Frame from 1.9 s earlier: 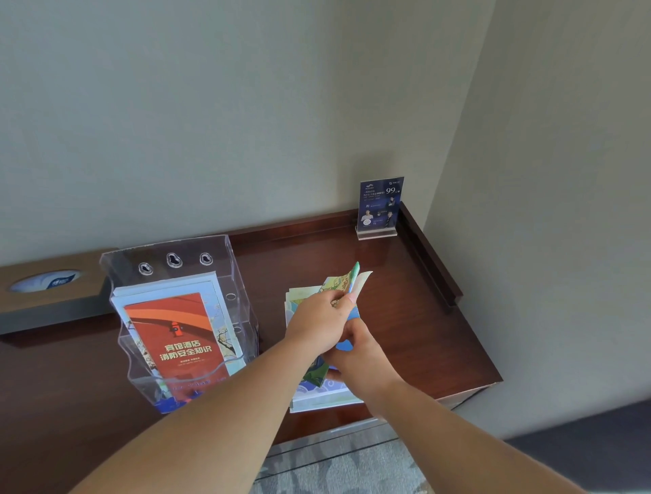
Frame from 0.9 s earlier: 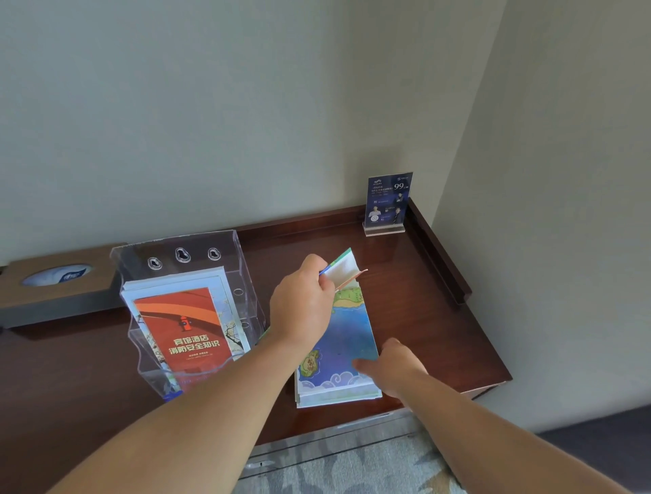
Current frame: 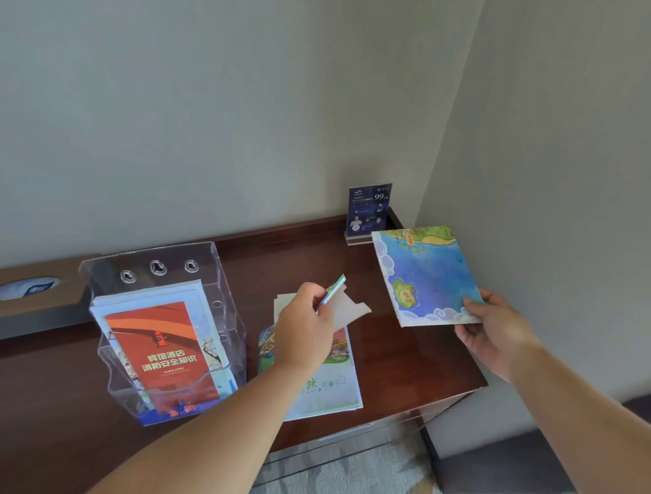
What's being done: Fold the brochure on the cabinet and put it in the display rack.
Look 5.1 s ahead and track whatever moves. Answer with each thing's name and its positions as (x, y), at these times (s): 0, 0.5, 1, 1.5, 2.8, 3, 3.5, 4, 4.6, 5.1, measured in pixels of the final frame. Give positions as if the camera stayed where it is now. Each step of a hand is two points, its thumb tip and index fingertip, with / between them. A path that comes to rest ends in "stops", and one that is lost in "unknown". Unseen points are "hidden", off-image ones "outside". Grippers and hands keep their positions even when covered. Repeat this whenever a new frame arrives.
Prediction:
green cartoon brochure cover: (336, 306) (340, 304) (324, 312) (333, 320) (333, 343) (336, 342) (318, 358) (318, 367) (321, 362) (324, 362)
blue folded map: (425, 277) (393, 341) (372, 344) (370, 350) hidden hidden hidden hidden hidden hidden
left hand: (322, 301)/(327, 299) (337, 302)/(346, 300) (340, 321)/(351, 314) (347, 331)/(359, 326) (352, 364)/(331, 328) (354, 350)/(336, 311) (354, 346)/(338, 313) (349, 352)/(328, 313) (325, 361)/(296, 321) (327, 369)/(301, 330)
right hand: (460, 301)/(464, 295) (435, 333)/(427, 327) (403, 312)/(396, 305) (393, 316)/(379, 300) (374, 344)/(366, 348) (369, 342)/(363, 345) (358, 336)/(356, 339) (337, 332)/(336, 303) (351, 332)/(370, 320) (357, 339)/(372, 354)

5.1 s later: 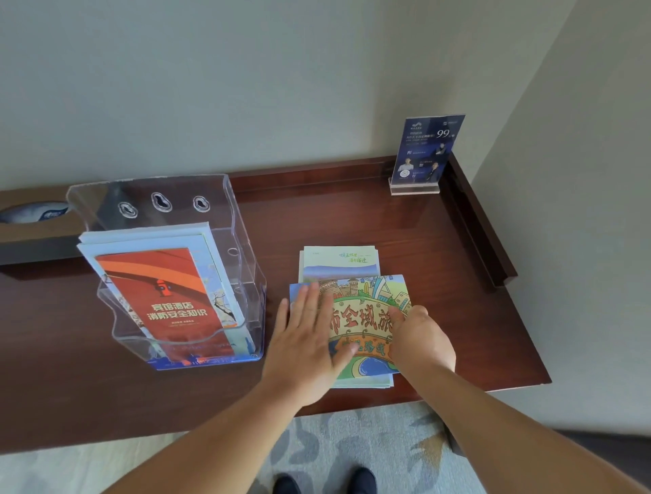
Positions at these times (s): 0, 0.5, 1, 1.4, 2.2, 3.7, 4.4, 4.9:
green cartoon brochure cover: (352, 326) (377, 297) (262, 234) (104, 247) (171, 302) (180, 321) stops
landscape photo brochure: (341, 263) (341, 263) (341, 263) (341, 263) (341, 263) (341, 263) (347, 314) (357, 328)
left hand: (357, 339)/(329, 289) (335, 265)/(301, 227) (175, 193)/(172, 186) (27, 202)/(23, 194) (87, 264)/(81, 256) (310, 339)/(302, 306) (319, 314)/(311, 319) (322, 312)/(317, 315)
right hand: (394, 307)/(410, 326) (443, 276)/(432, 301) (337, 181)/(346, 221) (91, 178)/(129, 183) (208, 244)/(204, 231) (386, 330)/(399, 312) (372, 324)/(379, 334) (381, 330)/(384, 337)

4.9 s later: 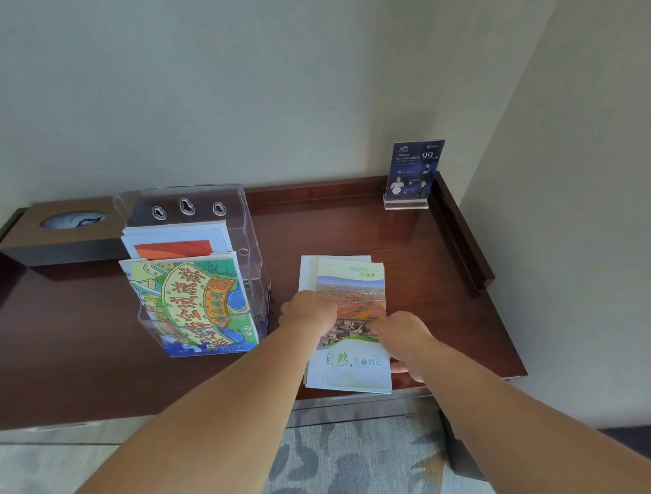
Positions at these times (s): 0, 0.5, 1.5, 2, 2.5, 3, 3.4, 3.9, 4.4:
landscape photo brochure: (350, 324) (358, 301) (348, 281) (281, 160) (156, 57) (123, 118) (163, 180) (165, 188) (170, 200)
left hand: (319, 308)/(314, 312) (314, 296)/(328, 291) (304, 277)/(312, 280) (224, 161)/(229, 163) (126, 87)/(125, 80) (80, 126)/(88, 128) (116, 187)/(122, 196) (105, 188)/(127, 171) (122, 207)/(135, 197)
right hand: (371, 324)/(374, 331) (390, 304)/(388, 302) (386, 268)/(382, 271) (325, 148)/(327, 153) (204, 4)/(194, 5) (173, 98)/(167, 97) (206, 177)/(208, 180) (214, 202)/(206, 195) (228, 209)/(215, 204)

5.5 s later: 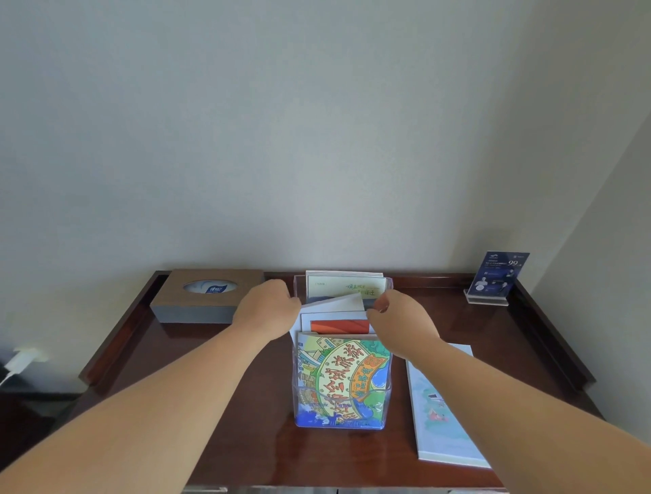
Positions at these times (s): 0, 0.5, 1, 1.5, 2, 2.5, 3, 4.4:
pale blue illustrated booklet: (442, 407) (442, 407) (442, 407) (442, 407) (442, 407) (442, 407) (442, 407) (461, 404)
left hand: (287, 298)/(282, 312) (305, 302)/(316, 299) (301, 295)/(303, 298) (307, 296)/(304, 303) (308, 300)/(304, 304) (316, 297)/(310, 303) (366, 221)/(341, 237) (423, 387)/(421, 392)
right hand: (374, 307)/(374, 308) (386, 304)/(382, 307) (384, 299)/(386, 297) (371, 302)/(374, 301) (368, 307)/(376, 309) (368, 310)/(375, 309) (408, 277)/(420, 282) (471, 392)/(471, 399)

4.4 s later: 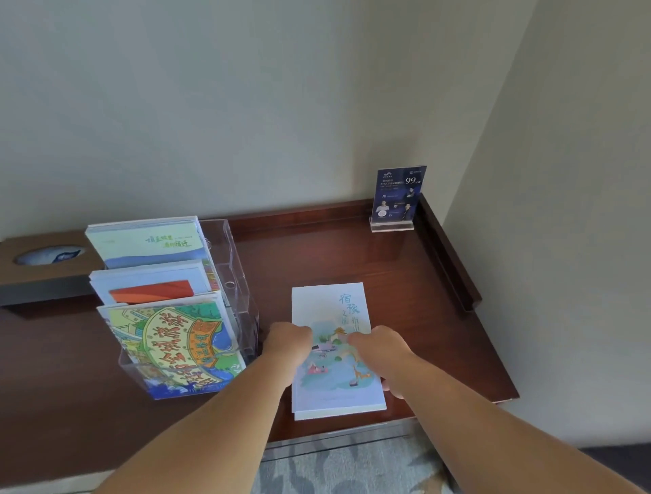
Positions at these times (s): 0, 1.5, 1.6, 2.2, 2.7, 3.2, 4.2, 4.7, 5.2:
pale blue illustrated booklet: (335, 348) (123, 37) (58, 22) (104, 152) (129, 192) (142, 205) (149, 203) stops
left hand: (300, 335)/(300, 340) (79, 70)/(85, 24) (21, 61)/(32, 12) (68, 162)/(83, 134) (79, 212)/(90, 209) (88, 217)/(77, 231) (97, 249)/(78, 277) (103, 281)/(83, 308) (116, 338)/(134, 325)
right hand: (344, 334)/(352, 339) (209, 36)/(226, 42) (153, 19)/(169, 23) (171, 139)/(183, 148) (189, 192)/(192, 197) (197, 204)/(203, 222) (183, 246)/(194, 254) (204, 281)/(208, 306) (193, 294)/(206, 315)

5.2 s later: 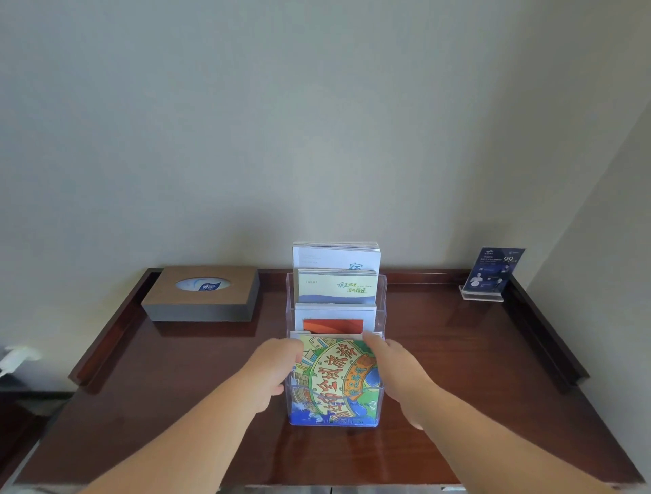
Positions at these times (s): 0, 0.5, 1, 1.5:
green cartoon brochure cover: (336, 379) (350, 350) (356, 295) (357, 282)
landscape photo brochure: (337, 287) (352, 262) (358, 221) (358, 212)
pale blue illustrated booklet: (337, 257) (353, 236) (357, 200) (357, 192)
clear acrylic display rack: (337, 349) (352, 323) (356, 273) (356, 263)
red leaflet with pale booklets: (334, 325) (350, 297) (355, 250) (356, 239)
left hand: (300, 359)/(302, 351) (315, 328)/(323, 324) (328, 278)/(331, 275) (331, 266)/(334, 267)
right hand: (364, 331)/(361, 351) (386, 295)/(374, 322) (381, 248)/(375, 274) (379, 238)/(373, 263)

